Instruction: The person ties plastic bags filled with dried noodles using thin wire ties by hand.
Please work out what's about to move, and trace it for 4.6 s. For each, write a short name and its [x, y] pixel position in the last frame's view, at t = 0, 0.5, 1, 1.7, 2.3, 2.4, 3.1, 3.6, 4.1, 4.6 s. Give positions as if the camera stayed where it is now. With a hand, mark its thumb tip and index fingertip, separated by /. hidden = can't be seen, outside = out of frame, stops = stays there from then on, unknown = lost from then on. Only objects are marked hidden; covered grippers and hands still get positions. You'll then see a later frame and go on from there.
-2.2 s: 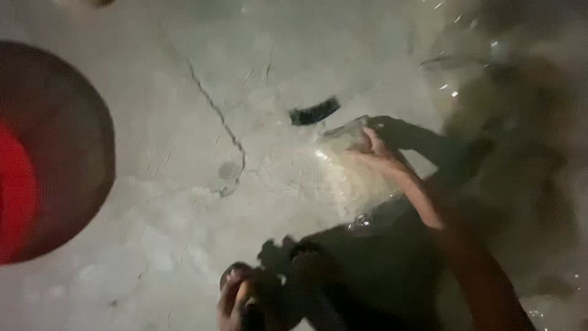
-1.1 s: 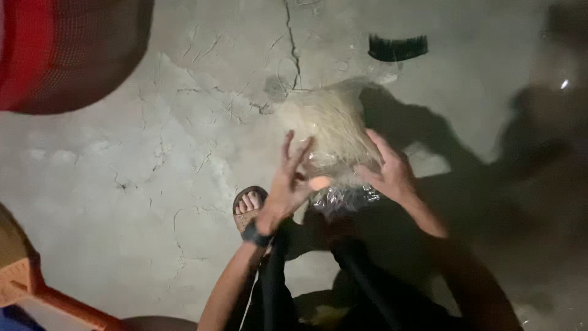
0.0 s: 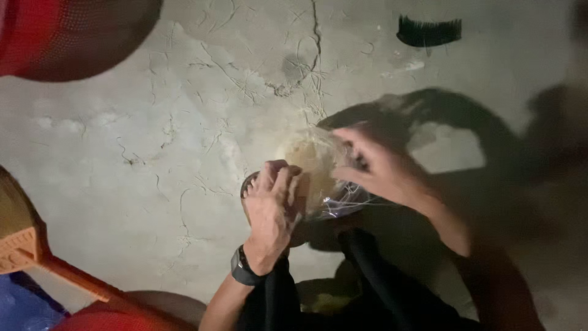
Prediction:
clear plastic bag of dried noodles: [317, 170] [323, 176] [320, 175] [311, 170] [310, 164] [310, 165] [308, 169] [304, 163] [311, 165] [313, 167]
left hand: [308, 195]/[300, 171] [298, 200]/[295, 206] [317, 213]/[294, 188] [298, 204]/[278, 192] [320, 216]/[321, 210] [316, 216]/[317, 213] [317, 220]/[315, 226] [321, 227]/[309, 236] [294, 177]/[299, 174] [301, 182]/[299, 180]
right hand: [342, 175]/[340, 137] [322, 225]/[323, 213] [304, 207]/[311, 203] [311, 215]/[310, 211] [324, 187]/[325, 188] [330, 188]/[327, 186] [328, 212]/[321, 205] [304, 202]/[288, 180] [295, 182]/[304, 181] [308, 211]/[312, 201]

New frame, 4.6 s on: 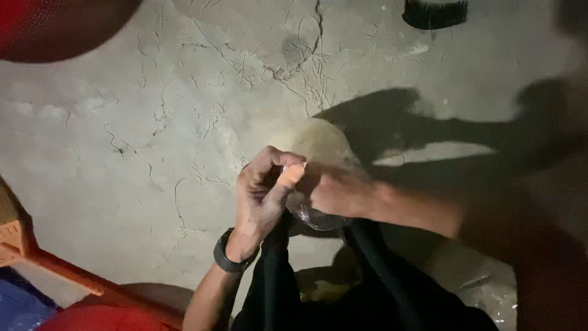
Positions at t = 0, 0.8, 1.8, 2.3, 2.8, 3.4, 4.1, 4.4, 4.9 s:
clear plastic bag of dried noodles: [317, 154] [314, 156] [324, 155] [304, 158] [307, 152] [316, 139] [312, 144] [313, 153] [314, 149]
left hand: [308, 170]/[306, 168] [310, 187]/[309, 187] [305, 170]/[313, 158] [267, 236]/[262, 237] [293, 230]/[304, 202] [364, 197]/[358, 201] [353, 196]/[341, 209] [323, 200]/[318, 199] [309, 189]/[314, 179]
right hand: [309, 200]/[313, 189] [282, 201]/[276, 198] [284, 187]/[289, 180] [386, 209]/[388, 209] [368, 190]/[384, 194] [369, 192]/[373, 200] [363, 204]/[370, 211] [368, 214]/[373, 224] [363, 197]/[349, 200]

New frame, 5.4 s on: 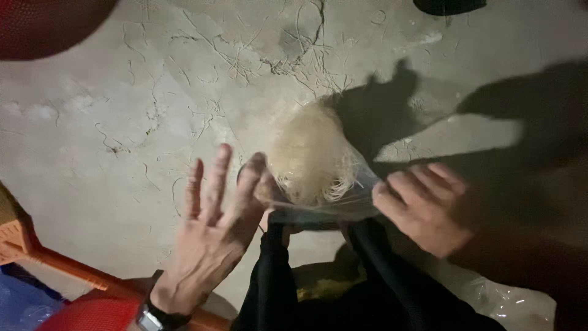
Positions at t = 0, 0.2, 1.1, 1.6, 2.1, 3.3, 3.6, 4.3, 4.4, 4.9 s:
clear plastic bag of dried noodles: [312, 156] [303, 163] [309, 171] [318, 177] [314, 174] [294, 187] [287, 180] [292, 194] [295, 197] [283, 160]
left hand: [229, 216]/[270, 179] [255, 224]/[257, 222] [255, 236]/[255, 238] [299, 256]/[249, 195] [288, 217]/[298, 195] [230, 157]/[254, 168] [259, 180]/[261, 164] [227, 157]/[259, 176] [234, 153]/[264, 173] [264, 162]/[263, 127]
right hand: [385, 185]/[387, 196] [399, 182]/[395, 203] [388, 195]/[398, 210] [384, 224]/[386, 218] [366, 204]/[359, 191] [305, 153]/[294, 159] [310, 138]/[300, 143] [308, 138]/[298, 144] [302, 142]/[292, 148] [291, 154]/[277, 144]

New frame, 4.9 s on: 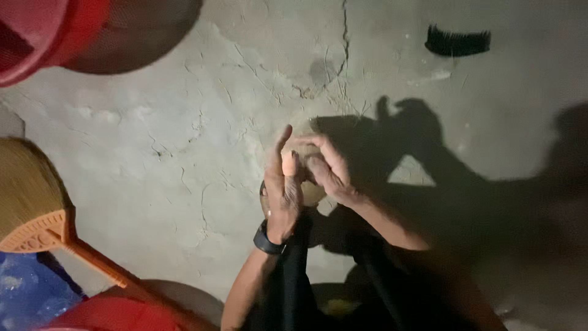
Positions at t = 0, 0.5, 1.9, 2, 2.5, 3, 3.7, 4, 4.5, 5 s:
clear plastic bag of dried noodles: [308, 165] [297, 154] [307, 158] [304, 157] [310, 156] [314, 156] [306, 155] [310, 161] [313, 171] [310, 171]
left hand: [294, 162]/[294, 135] [310, 193]/[317, 192] [333, 201]/[321, 196] [332, 200]/[323, 194] [332, 201]/[324, 203] [326, 191]/[322, 191] [322, 196]/[317, 200] [339, 212]/[329, 211] [331, 221]/[321, 224] [329, 222]/[318, 226]
right hand: [314, 162]/[303, 153] [315, 167]/[309, 172] [334, 192]/[341, 186] [343, 191]/[357, 191] [328, 213]/[319, 230] [327, 194]/[323, 184] [331, 223]/[327, 241] [329, 209]/[322, 191] [340, 217]/[336, 236] [332, 220]/[341, 213]

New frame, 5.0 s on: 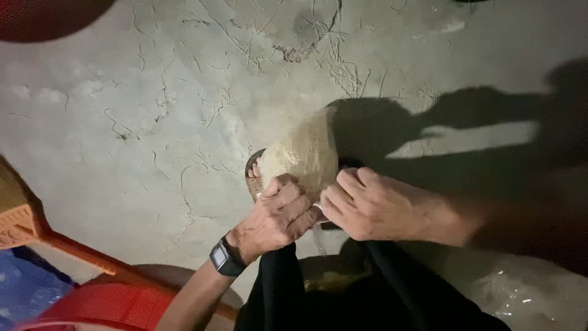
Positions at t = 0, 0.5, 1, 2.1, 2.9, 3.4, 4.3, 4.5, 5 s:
clear plastic bag of dried noodles: [301, 156] [302, 162] [306, 167] [312, 167] [285, 149] [282, 147] [269, 159] [268, 158] [272, 153]
left hand: [325, 216]/[312, 218] [323, 222]/[315, 228] [312, 227]/[313, 224] [323, 220]/[319, 219] [312, 210]/[305, 208] [294, 216]/[294, 224] [290, 210]/[290, 212] [288, 207]/[280, 208] [281, 205]/[284, 206]
right hand: [329, 212]/[338, 203] [330, 213]/[354, 236] [326, 207]/[359, 225] [331, 211]/[343, 239] [301, 211]/[310, 216] [292, 207]/[283, 202] [294, 205]/[277, 181] [295, 205]/[277, 182] [297, 190]/[287, 197]

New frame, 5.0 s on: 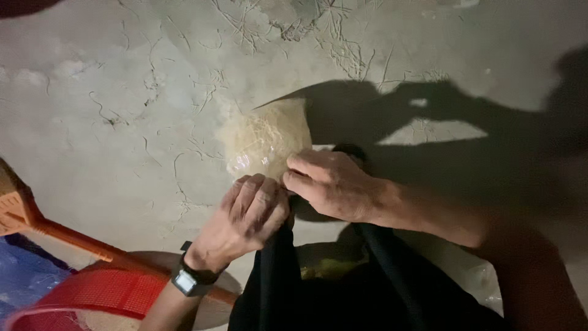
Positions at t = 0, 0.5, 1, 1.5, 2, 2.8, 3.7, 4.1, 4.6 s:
clear plastic bag of dried noodles: [266, 141] [276, 139] [293, 151] [306, 170] [319, 176] [313, 152] [314, 158] stops
left hand: [276, 197]/[279, 198] [272, 203]/[270, 205] [269, 208]/[275, 202] [313, 240]/[323, 233] [308, 247]/[299, 253] [302, 183]/[306, 194] [289, 196]/[290, 179] [310, 235]/[298, 144] [316, 246]/[311, 152]
right hand: [293, 180]/[283, 187] [311, 167]/[311, 173] [324, 175]/[324, 187] [330, 198]/[328, 206] [348, 225]/[353, 237] [315, 192]/[315, 201] [313, 209]/[305, 209] [300, 228]/[272, 217] [299, 220]/[304, 226]

